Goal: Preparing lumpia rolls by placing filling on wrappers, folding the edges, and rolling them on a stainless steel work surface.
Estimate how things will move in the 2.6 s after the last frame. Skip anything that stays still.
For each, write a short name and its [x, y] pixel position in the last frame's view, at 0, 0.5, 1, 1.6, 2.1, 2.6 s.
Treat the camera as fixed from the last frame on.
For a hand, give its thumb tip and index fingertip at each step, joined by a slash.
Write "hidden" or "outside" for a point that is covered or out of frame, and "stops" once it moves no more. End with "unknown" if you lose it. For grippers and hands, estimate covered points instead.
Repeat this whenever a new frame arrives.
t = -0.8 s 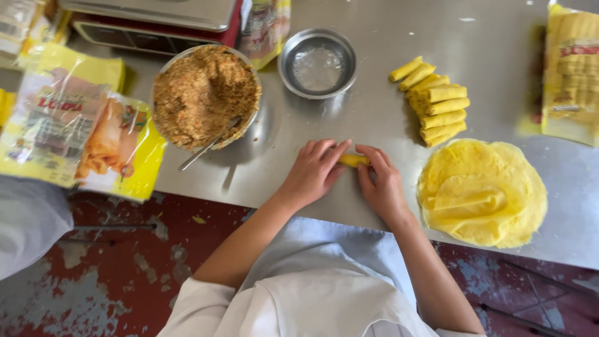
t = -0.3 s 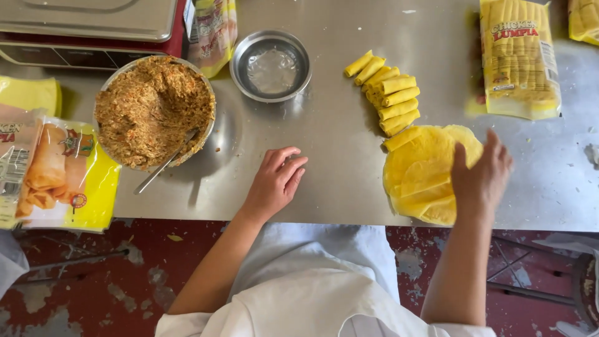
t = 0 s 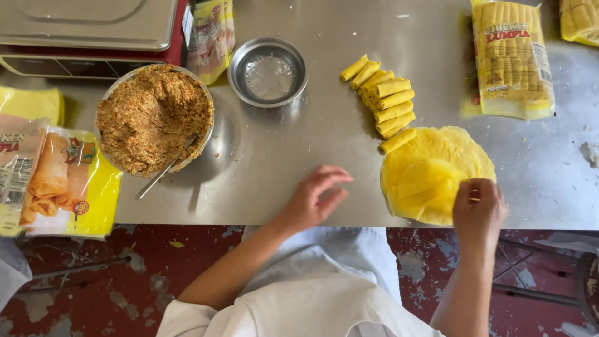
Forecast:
thin yellow lumpia wrapper: [429, 187] [351, 207] [345, 200] [319, 228] [310, 175] [303, 174]
left hand: [344, 193]/[351, 180] [346, 186]/[357, 176] [346, 222]/[338, 176] [310, 198]/[308, 189] [286, 146]/[284, 133] [137, 177]/[141, 163]
right hand: [466, 188]/[465, 188] [366, 210]/[363, 207] [357, 187]/[358, 172] [337, 201]/[327, 180] [335, 156]/[335, 137] [323, 217]/[320, 207]

